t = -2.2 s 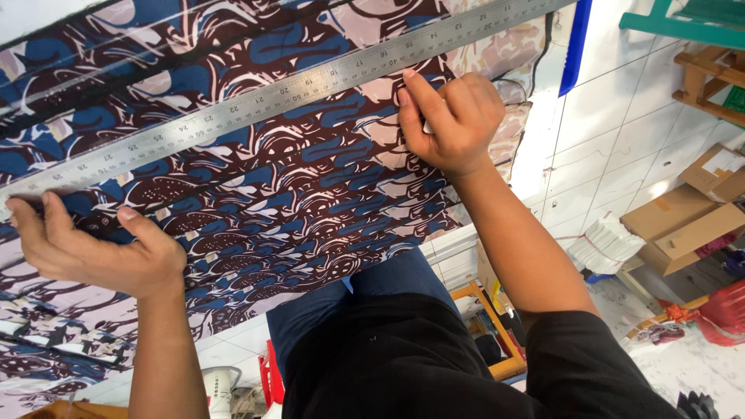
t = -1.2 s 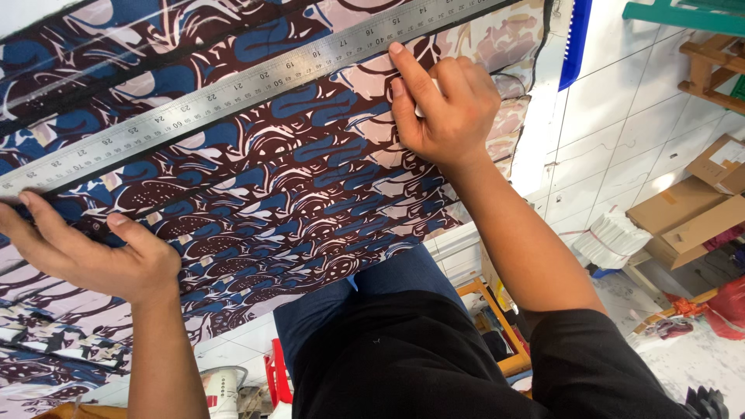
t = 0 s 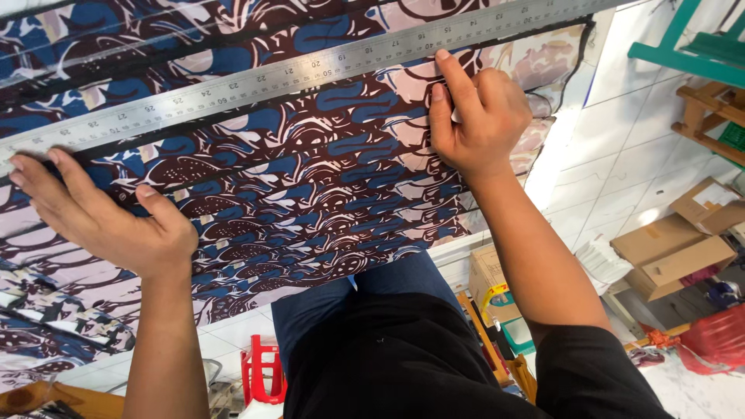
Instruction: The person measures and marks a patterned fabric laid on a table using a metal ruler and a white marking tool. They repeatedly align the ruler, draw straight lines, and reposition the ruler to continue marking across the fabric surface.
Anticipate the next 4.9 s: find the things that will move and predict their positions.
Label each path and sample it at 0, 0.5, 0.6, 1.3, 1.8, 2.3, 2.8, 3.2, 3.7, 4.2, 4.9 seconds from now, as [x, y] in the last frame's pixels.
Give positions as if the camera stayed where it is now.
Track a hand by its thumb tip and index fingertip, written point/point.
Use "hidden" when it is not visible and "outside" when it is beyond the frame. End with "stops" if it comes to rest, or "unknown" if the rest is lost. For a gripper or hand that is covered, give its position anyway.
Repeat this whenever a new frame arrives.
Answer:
long metal ruler: [326, 65] [329, 64] [328, 65] [315, 67] [301, 72] [295, 73] [301, 68] [302, 66] [307, 66] [312, 65] [305, 69]
left hand: [136, 183]/[56, 154] [134, 186]/[58, 157] [138, 188]/[61, 157] [140, 200]/[56, 174] [146, 200]/[60, 175] [148, 201]/[56, 179] [144, 197]/[59, 175] [145, 198]/[61, 176] [145, 199]/[74, 174] [148, 197]/[78, 173] [143, 199]/[69, 173]
right hand: [438, 85]/[444, 55] [432, 80]/[435, 44] [439, 83]/[440, 44] [454, 75]/[446, 34] [449, 73]/[446, 35] [449, 70]/[443, 30] [448, 68]/[447, 31] [450, 65]/[447, 30] [458, 65]/[452, 26] [468, 65]/[462, 26] [448, 67]/[450, 29]

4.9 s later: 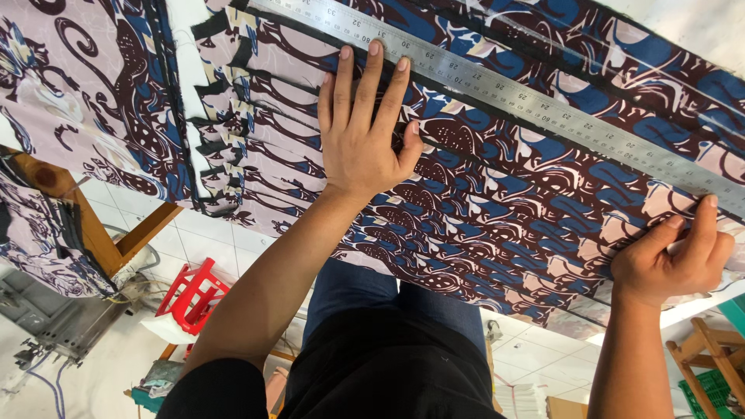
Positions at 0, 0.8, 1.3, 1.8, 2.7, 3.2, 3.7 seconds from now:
long metal ruler: [640, 154] [645, 151] [644, 155] [646, 153] [626, 131] [599, 120] [568, 107]
white tailor's chalk: hidden hidden hidden hidden [718, 260] [683, 207] [641, 142]
left hand: [408, 119]/[403, 62] [410, 116]/[402, 54] [415, 110]/[408, 42] [433, 112]/[425, 56] [489, 92]/[432, 14] unknown
right hand: [680, 220]/[710, 201] [684, 222]/[713, 199] [683, 226]/[723, 208] [690, 222]/[733, 208] [721, 238]/[743, 245] unknown

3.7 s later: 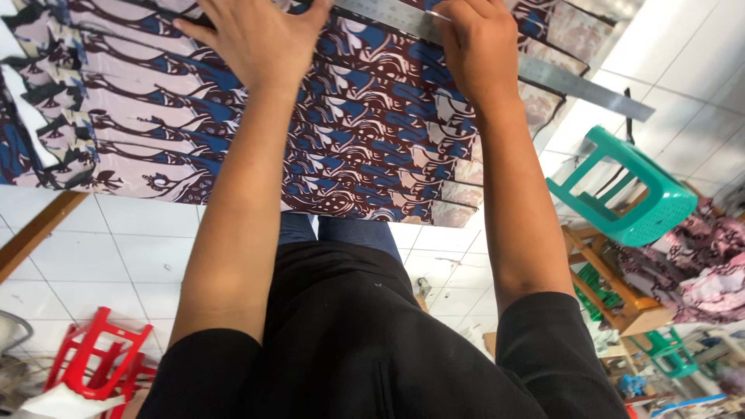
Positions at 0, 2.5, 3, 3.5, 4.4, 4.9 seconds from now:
long metal ruler: [384, 10] hidden [395, 40] [424, 50] [387, 85] [382, 79]
white tailor's chalk: [438, 15] hidden hidden hidden [567, 146] [530, 146]

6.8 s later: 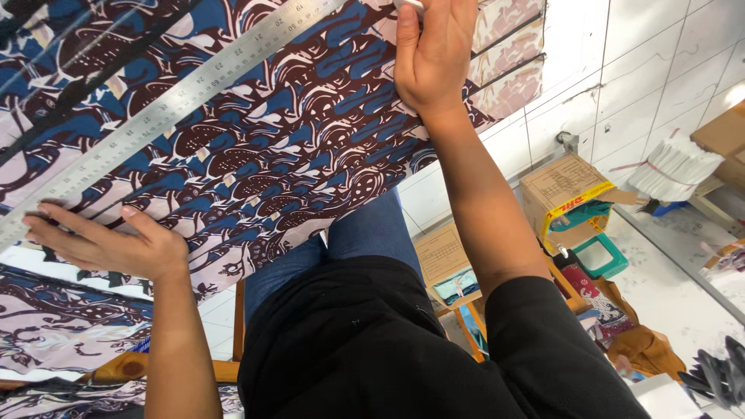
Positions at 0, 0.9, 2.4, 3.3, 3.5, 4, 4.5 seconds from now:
long metal ruler: [279, 27] [277, 36] [230, 59] [216, 60] [212, 71] [218, 61] [220, 57]
white tailor's chalk: [411, 6] [414, 6] [382, 12] [375, 8] [373, 14] [391, 5] [389, 5]
left hand: [122, 207]/[45, 207] [134, 198]/[65, 194] [132, 201]/[64, 198] [127, 205]/[62, 201] [124, 206]/[58, 202] [123, 205]/[57, 199] [127, 203]/[53, 199]
right hand: [408, 7]/outside [410, 9]/outside [379, 14]/outside [372, 13]/outside [366, 14]/outside [386, 7]/outside [389, 12]/outside

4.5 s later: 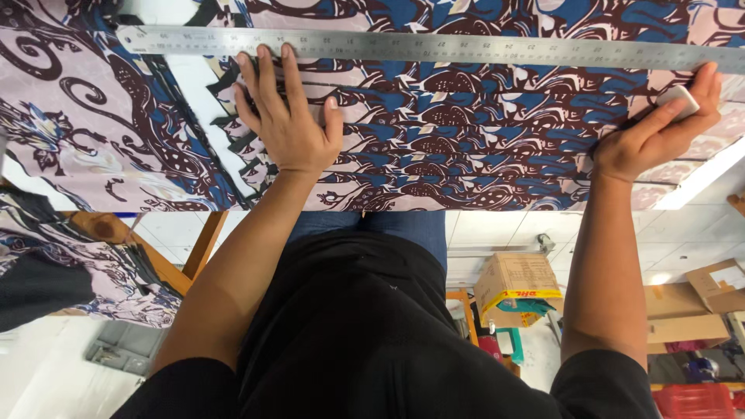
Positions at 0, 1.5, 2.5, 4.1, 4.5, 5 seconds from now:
long metal ruler: [565, 54] [579, 63] [594, 55] [561, 31] [521, 24] [529, 8]
white tailor's chalk: [679, 101] [685, 113] [694, 108] [716, 40] [564, 27] hidden
left hand: [328, 101]/[285, 54] [333, 99]/[290, 51] [334, 98]/[290, 55] [565, 103]/[550, 47] [559, 105]/[540, 40] [542, 108]/[526, 54]
right hand: [678, 106]/[709, 73] [685, 112]/[715, 83] [695, 109]/[698, 96] outside/[738, 48] [585, 35]/[578, 24] unknown

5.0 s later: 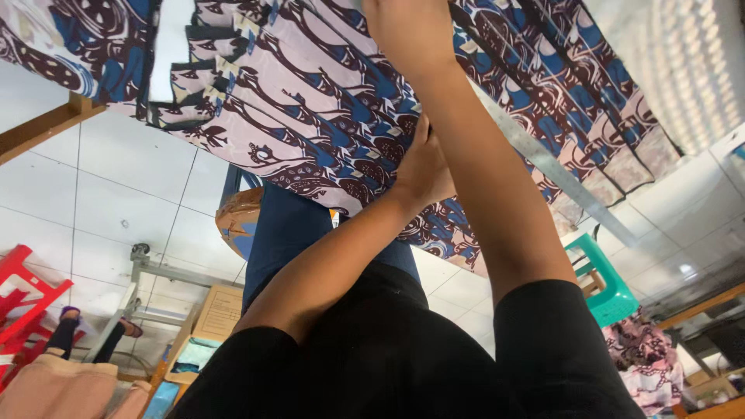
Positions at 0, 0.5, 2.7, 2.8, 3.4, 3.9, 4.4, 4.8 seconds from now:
long metal ruler: [480, 100] [455, 75] [502, 126] [500, 128] [495, 137] [491, 125] [495, 130] [490, 127]
left hand: [470, 171]/[472, 128] [466, 161]/[473, 111] [458, 163]/[472, 112] [437, 151]/[444, 96] [379, 107]/[368, 41] [371, 92]/[354, 25] stops

